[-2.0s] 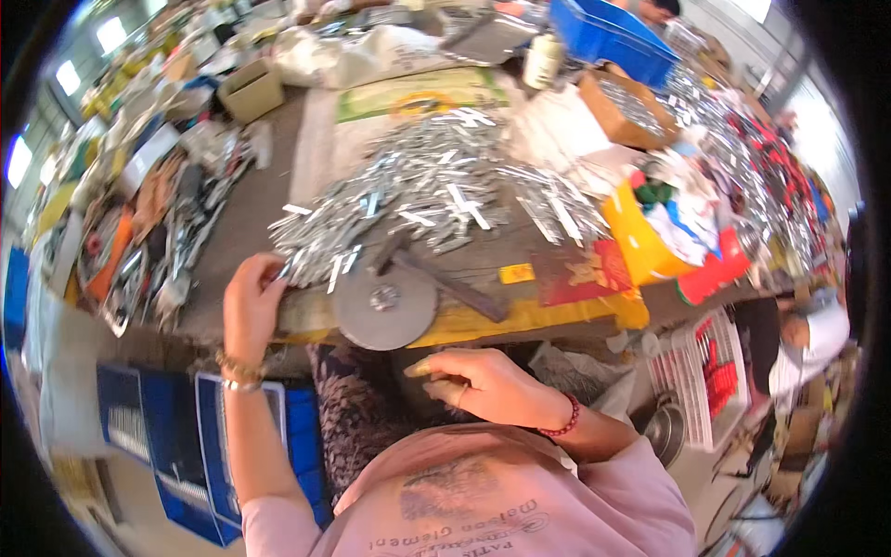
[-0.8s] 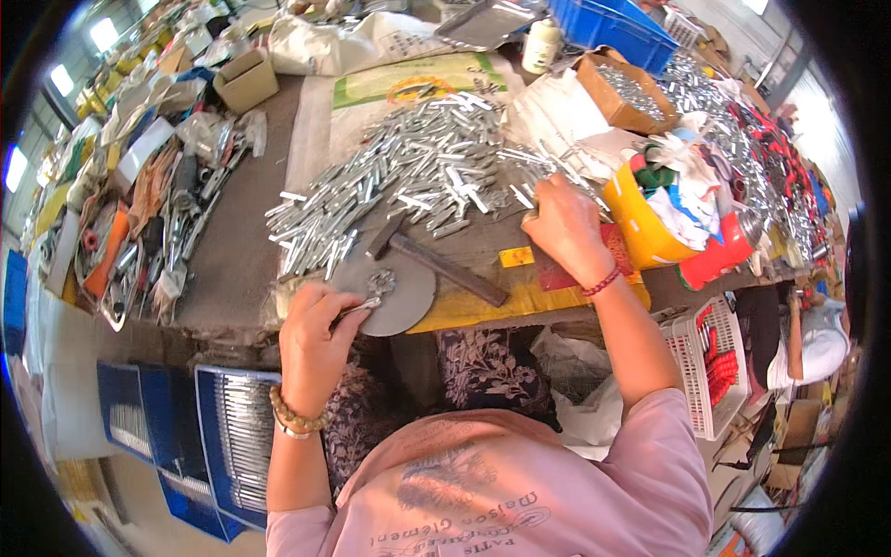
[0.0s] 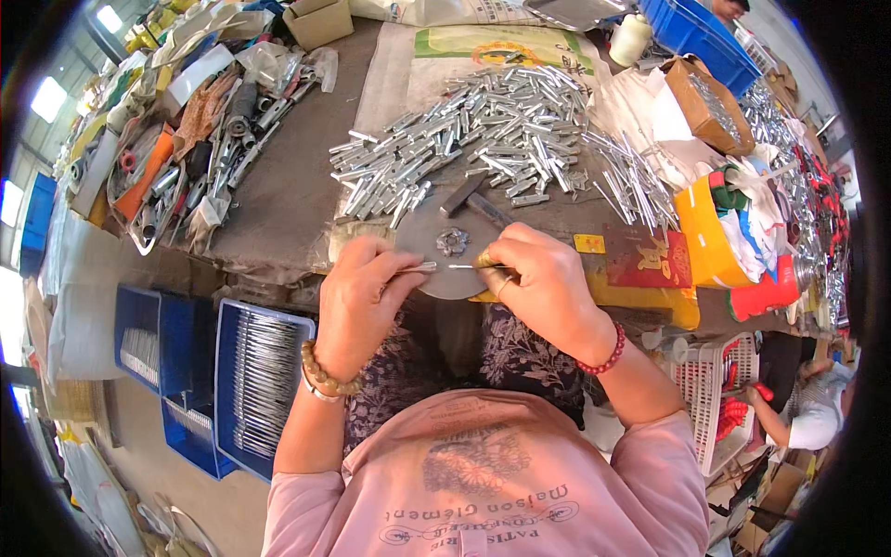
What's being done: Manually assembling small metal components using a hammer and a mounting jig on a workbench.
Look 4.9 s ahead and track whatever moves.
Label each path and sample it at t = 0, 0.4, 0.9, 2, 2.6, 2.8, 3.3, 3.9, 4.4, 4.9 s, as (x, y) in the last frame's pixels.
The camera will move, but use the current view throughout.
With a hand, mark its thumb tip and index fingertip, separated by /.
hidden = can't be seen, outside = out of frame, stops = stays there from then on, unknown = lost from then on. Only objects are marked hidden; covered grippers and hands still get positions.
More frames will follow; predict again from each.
hammer with dark handle: (496, 217) (496, 217) (496, 217) (496, 217) (496, 217) (496, 217) (496, 217) (496, 217) (496, 217) (500, 247)
thin metal rod: (471, 266) (454, 268) (440, 269) (469, 263) (471, 263) (469, 263) (472, 261) hidden hidden (470, 259)
right hand: (487, 274)/(487, 269) (481, 272)/(480, 270) (466, 271)/(463, 267) (551, 219)/(551, 214) (571, 228)/(570, 220) (574, 232)/(570, 220) (518, 234)/(517, 222) (450, 261)/(448, 249) (462, 271)/(452, 250) (534, 279)/(519, 233)

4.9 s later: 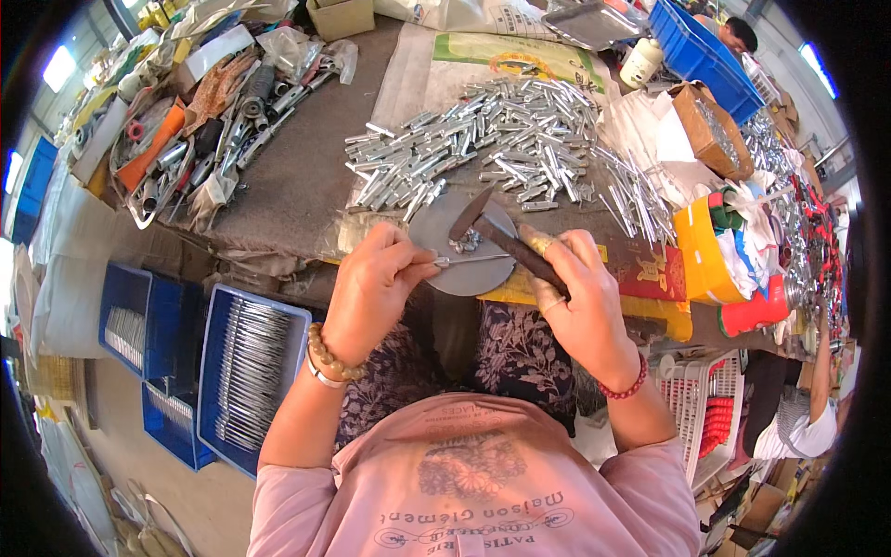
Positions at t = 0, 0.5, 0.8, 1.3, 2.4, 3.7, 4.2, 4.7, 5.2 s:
hammer with dark handle: (512, 246) (510, 265) (512, 268) (501, 244) stops
short silver metal sleeve: (439, 262) (438, 265) (438, 263) (437, 267) (423, 284) hidden hidden hidden hidden
thin metal rod: (477, 259) (475, 269) (474, 267) (477, 265) (443, 330) hidden hidden hidden hidden
short silver metal sleeve: hidden hidden hidden hidden hidden hidden hidden (343, 194) (427, 262)
left hand: (426, 272)/(426, 255) (425, 275)/(424, 258) (425, 274)/(427, 257) (426, 275)/(425, 259) (418, 301)/(402, 260) (226, 404)/(218, 404) (296, 235)/(293, 225) (341, 194)/(337, 188) (404, 270)/(403, 256)
right hand: (539, 283)/(529, 236) (533, 305)/(519, 262) (540, 313)/(517, 271) (528, 272)/(513, 241) (449, 362)/(440, 346) (451, 350)/(432, 333) (443, 372)/(424, 346) (586, 256)/(589, 241) (586, 229)/(591, 219)

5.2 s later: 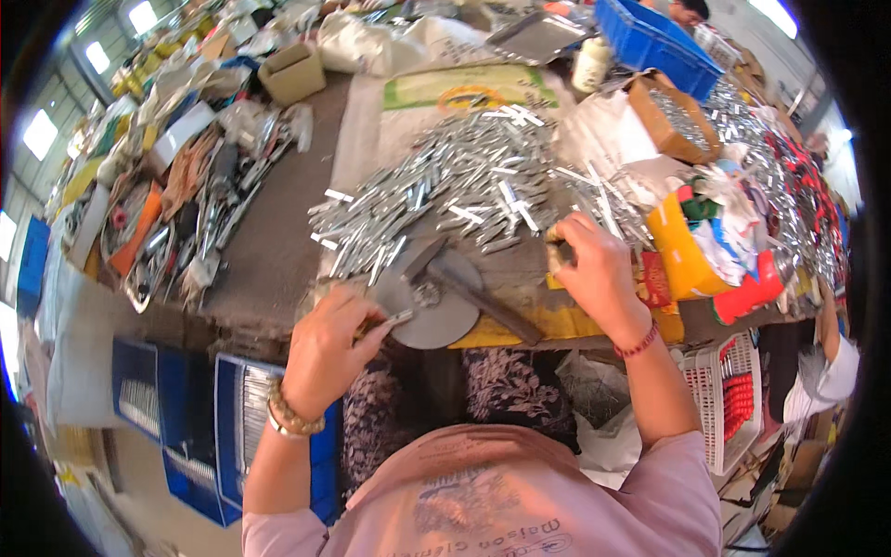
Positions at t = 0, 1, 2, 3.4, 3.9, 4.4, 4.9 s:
thin metal rod: hidden (422, 322) (434, 322) hidden (449, 314) (445, 312) (436, 354)
left hand: (376, 330)/(373, 318) (389, 334)/(387, 319) (389, 335)/(386, 321) (399, 329)/(393, 320) (399, 328)/(394, 314) (398, 327)/(395, 313) (395, 336)/(390, 312)
right hand: (551, 255)/(553, 245) (448, 329)/(451, 331) (566, 230)/(569, 223) (428, 328)/(424, 321) (500, 324)/(476, 286) (490, 326)/(456, 292) (464, 373)/(462, 354)

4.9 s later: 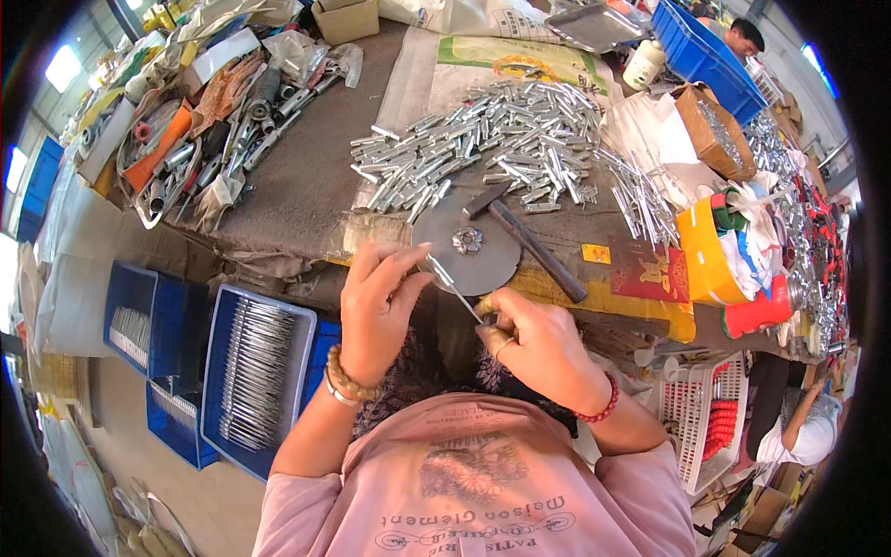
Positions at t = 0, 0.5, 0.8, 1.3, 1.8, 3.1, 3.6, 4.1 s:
short silver metal sleeve: (439, 270) (431, 282) (316, 286) (231, 413) hidden hidden hidden hidden
thin metal rod: (466, 305) (450, 330) (348, 329) hidden hidden hidden hidden hidden
short silver metal sleeve: hidden hidden hidden hidden hidden (395, 224) (430, 261) (430, 263)
left hand: (425, 280)/(428, 253) (429, 302)/(407, 261) (322, 308)/(296, 281) (238, 414)/(227, 412) (212, 406)/(209, 408) (392, 228)/(395, 191) (423, 266)/(430, 251) (427, 271)/(426, 257)
right hand: (489, 330)/(492, 309) (455, 365)/(454, 339) (486, 324)/(479, 286) (509, 280)/(505, 248) (510, 281)/(506, 251) (613, 230)/(616, 206) (615, 216)/(619, 207) (638, 231)/(635, 217)

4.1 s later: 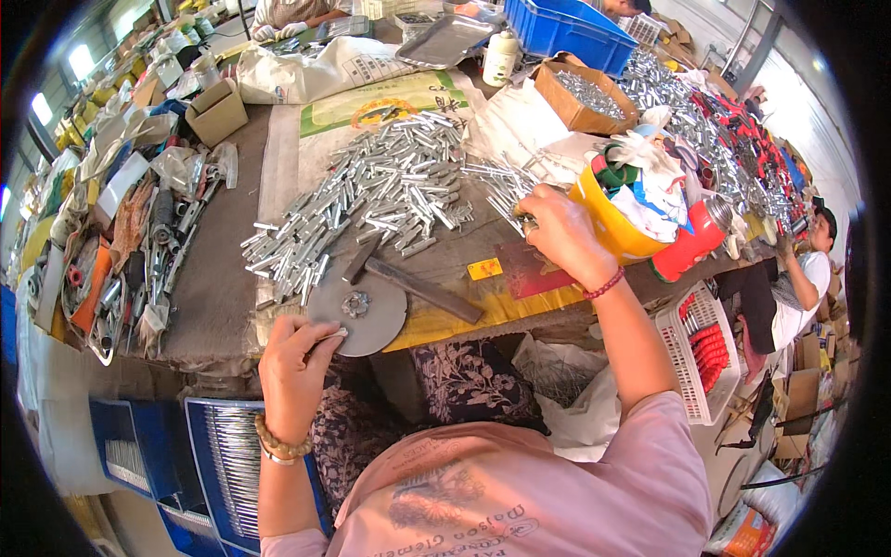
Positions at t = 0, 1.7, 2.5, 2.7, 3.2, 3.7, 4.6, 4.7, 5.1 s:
right hand: (534, 225)/(526, 214) (405, 322)/(406, 322) (410, 303)/(406, 299) (476, 238)/(475, 231) (460, 241)/(462, 235) (366, 320)/(364, 312) (364, 330)/(365, 324) (379, 317)/(374, 308) (428, 313)/(395, 281)

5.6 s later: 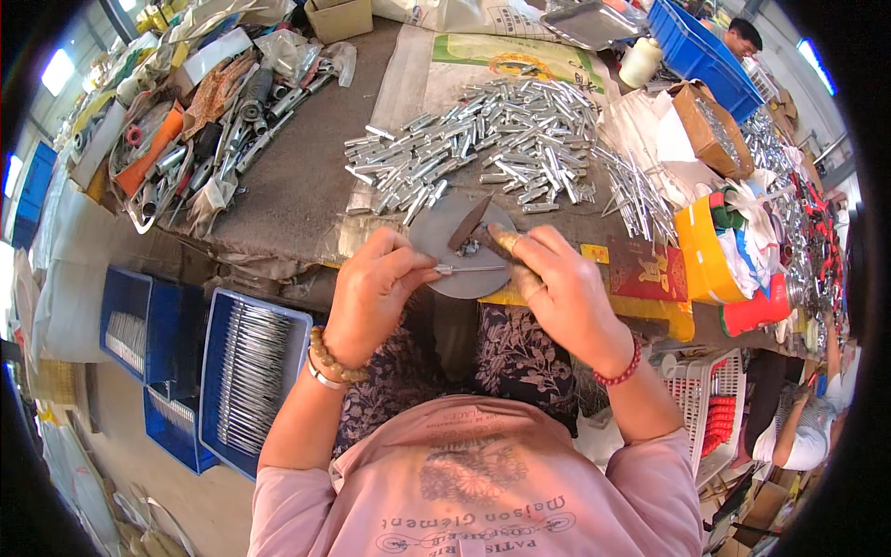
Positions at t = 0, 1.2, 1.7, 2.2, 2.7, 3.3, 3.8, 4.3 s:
short silver metal sleeve: (441, 269) (423, 279) (214, 393) hidden hidden hidden hidden hidden
thin metal rod: (480, 269) (443, 323) (238, 404) hidden hidden hidden hidden hidden
short silver metal sleeve: hidden hidden hidden hidden hidden (365, 211) (350, 216) (354, 249)
left hand: (428, 277)/(427, 261) (428, 306)/(401, 264) (225, 398)/(210, 393) (223, 431)/(224, 432) (192, 417)/(192, 420) (349, 223)/(344, 202) (329, 227)/(328, 188) (362, 254)/(371, 225)
right hand: (518, 275)/(494, 236) (454, 357)/(447, 342) (436, 345)/(419, 321) (440, 352)/(425, 333) (448, 347)/(432, 333) (449, 364)/(435, 345) (570, 280)/(568, 259) (593, 222)/(603, 188)

